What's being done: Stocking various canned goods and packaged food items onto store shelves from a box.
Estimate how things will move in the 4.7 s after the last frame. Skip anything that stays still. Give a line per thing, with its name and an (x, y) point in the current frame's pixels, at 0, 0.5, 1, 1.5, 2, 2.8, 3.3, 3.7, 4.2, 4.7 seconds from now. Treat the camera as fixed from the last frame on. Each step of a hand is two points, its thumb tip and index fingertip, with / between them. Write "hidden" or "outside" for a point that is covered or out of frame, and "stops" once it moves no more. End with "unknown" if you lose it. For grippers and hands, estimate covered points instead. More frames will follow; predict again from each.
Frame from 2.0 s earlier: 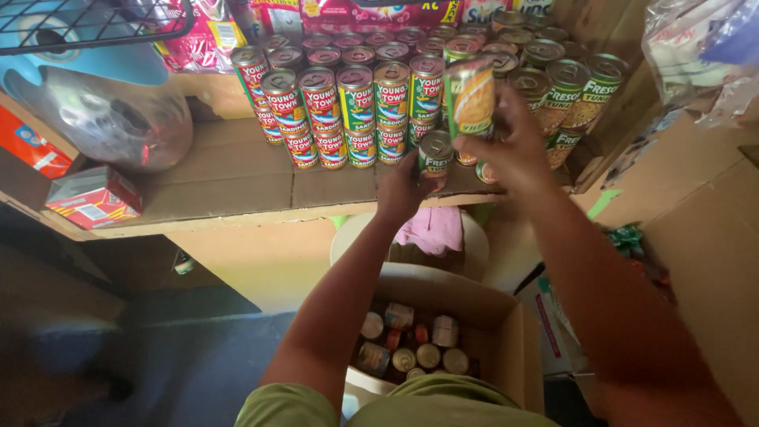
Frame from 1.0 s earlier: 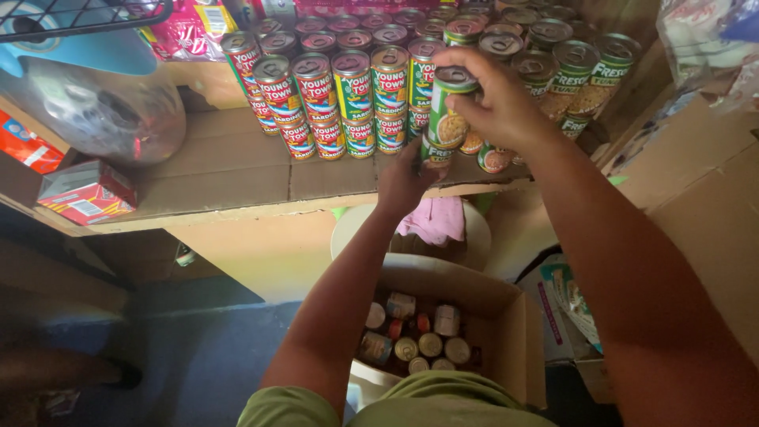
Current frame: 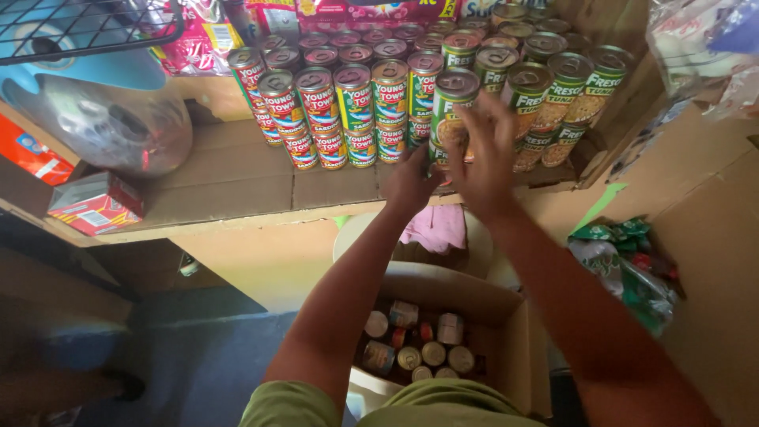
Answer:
green Fresca tuna can: (453, 107) (378, 105) stops
slim red Lucky 7 can: hidden (404, 363) (404, 363) (404, 363) (404, 363) (393, 336) (386, 322) (375, 318) (408, 334) (437, 340)
wide red and blue Lucky 7 can: (409, 357) (409, 357) (409, 357) (409, 357) (409, 357) (409, 357) (409, 357) (409, 357) (409, 357) (388, 317)
left hand: (443, 174)/(429, 141) (449, 163)/(432, 133) (439, 233)/(438, 214) (375, 379)/(374, 369) (386, 416)/(384, 413) (389, 366)/(385, 366) (344, 333)/(347, 338) (353, 356)/(354, 354) (370, 362)/(364, 365) (409, 369)/(405, 350)
right hand: (452, 136)/(458, 106) (457, 180)/(465, 151) (452, 247)/(453, 235) (434, 379)/(435, 365) (425, 377)/(421, 361) (408, 394)/(403, 360) (394, 360)/(396, 355) (389, 354)/(392, 347) (415, 369)/(418, 358) (438, 377)/(444, 367)

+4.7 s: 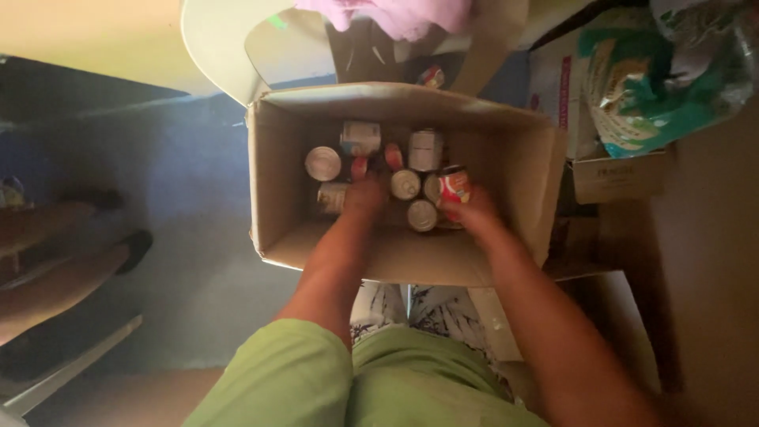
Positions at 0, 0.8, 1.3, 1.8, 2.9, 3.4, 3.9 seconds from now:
slim red Lucky 7 can: (454, 192) (402, 30) hidden hidden outside outside outside
wide red and blue Lucky 7 can: (354, 163) (330, 62) hidden hidden outside outside outside
left hand: (408, 201)/(403, 178) (286, 11)/outside unknown
right hand: (441, 204)/(449, 191) (391, 44)/outside unknown

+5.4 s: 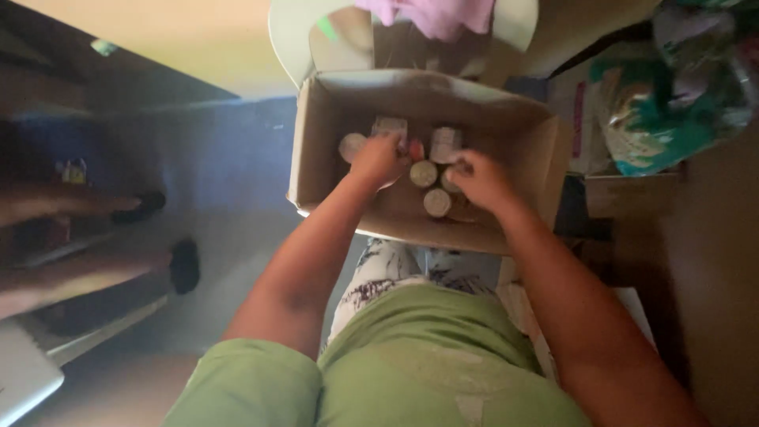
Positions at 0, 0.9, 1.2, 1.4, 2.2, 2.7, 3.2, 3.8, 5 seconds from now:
wide red and blue Lucky 7 can: (423, 174) hidden hidden hidden (318, 132) hidden outside outside outside
wide red and blue Lucky 7 can: (438, 203) (438, 203) (428, 194) (427, 188) (396, 141) outside outside outside outside
wide red and blue Lucky 7 can: (453, 179) (444, 163) (445, 161) hidden hidden hidden hidden outside hidden
left hand: (407, 155)/(401, 148) (413, 178)/(419, 165) (409, 184)/(412, 166) (408, 180)/(407, 162) (364, 149)/(341, 65) outside outside outside outside
right hand: (448, 173)/(451, 158) (438, 183)/(428, 166) (437, 201)/(429, 179) (427, 211)/(431, 175) (408, 160)/(423, 76) outside outside outside unknown

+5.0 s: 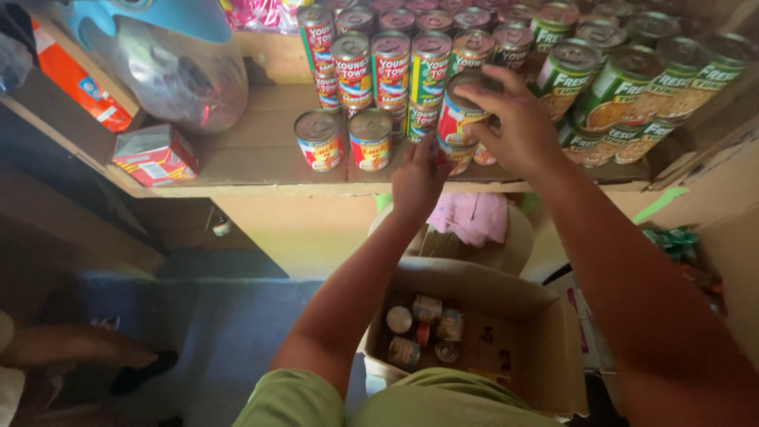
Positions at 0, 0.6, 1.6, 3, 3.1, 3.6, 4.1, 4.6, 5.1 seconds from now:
wide red and blue Lucky 7 can: (370, 140) (370, 140) (353, 126) (378, 143) (379, 142) (384, 138) (382, 141) hidden hidden
wide red and blue Lucky 7 can: (319, 141) (319, 141) (308, 126) (373, 98) (374, 92) (392, 91) (365, 90) stops
wide red and blue Lucky 7 can: (455, 153) (450, 148) (409, 134) stops
wide red and blue Lucky 7 can: (467, 109) (464, 100) (414, 89) stops
blue and white milk can: (403, 352) (403, 352) (403, 352) (403, 352) (403, 352) (403, 352) (403, 352) (391, 334) (381, 319)
left hand: (451, 164)/(431, 129) (437, 174)/(424, 137) (338, 144)/(283, 112) (392, 117)/(351, 83) (390, 113)/(355, 86) (400, 131)/(363, 96) (390, 138)/(352, 102) (422, 259)/(422, 250) (392, 316)/(384, 303)
right hand: (466, 132)/(460, 88) (457, 135)/(478, 73) (376, 178)/(367, 130) (395, 153)/(403, 110) (395, 152)/(404, 110) (396, 151)/(404, 113) (412, 165)/(419, 131) (437, 256)/(437, 243) (455, 359)/(459, 350)

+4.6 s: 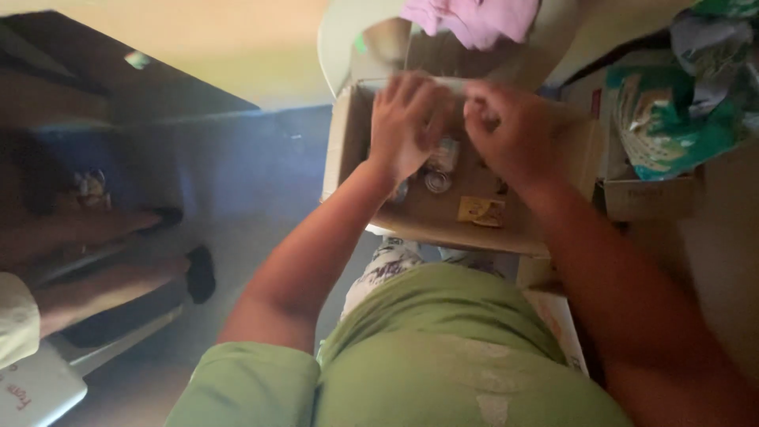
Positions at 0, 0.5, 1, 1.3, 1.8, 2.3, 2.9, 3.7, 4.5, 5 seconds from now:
blue and white milk can: (392, 191) (394, 175) (409, 192) (459, 179) (475, 174) (504, 121) outside outside outside outside
blue and white milk can: (393, 158) (393, 158) (393, 158) (393, 158) (388, 154) (430, 125) (384, 29) outside outside outside
left hand: (445, 108)/(445, 95) (405, 173)/(395, 158) (422, 197)/(409, 183) (447, 169)/(445, 190) (393, 157)/(391, 142) (420, 136)/(418, 97) outside outside outside outside
right hand: (469, 103)/(469, 82) (478, 212)/(481, 201) (464, 200)/(465, 182) (455, 206)/(462, 152) (468, 182)/(489, 154) (500, 126)/(527, 95) outside outside outside outside

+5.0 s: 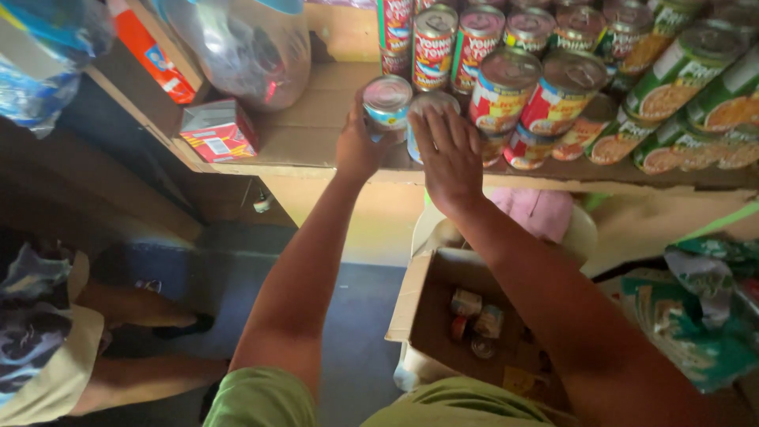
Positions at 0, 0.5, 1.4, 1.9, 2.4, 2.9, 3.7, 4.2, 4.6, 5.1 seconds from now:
blue and white milk can: (429, 126) hidden hidden hidden hidden (398, 106) stops
blue and white milk can: (387, 109) hidden hidden hidden hidden (348, 90) stops
blue and white milk can: (466, 304) (463, 294) (458, 276) (512, 321) (533, 324) (548, 323) (603, 259) (482, 260) (423, 143) (395, 25)
blue and white milk can: (487, 321) (487, 321) (487, 321) (483, 316) (479, 309) (498, 305) (543, 288) (414, 266) (348, 150) (325, 12)
left hand: (399, 135)/(360, 85) (493, 259)/(495, 235) (478, 284)/(456, 266) (518, 313)/(512, 282) (489, 318)/(466, 287) (511, 310)/(481, 286) (541, 290)/(539, 245) (415, 256)/(420, 229) (360, 153)/(352, 112) (339, 29)/outside
right hand: (428, 146)/(416, 111) (508, 259)/(505, 238) (512, 327)/(512, 317) (544, 310)/(516, 322) (560, 319)/(529, 306) (573, 323)/(552, 315) (667, 246)/(609, 226) (512, 233)/(471, 215) (408, 174)/(427, 74) (384, 61)/outside

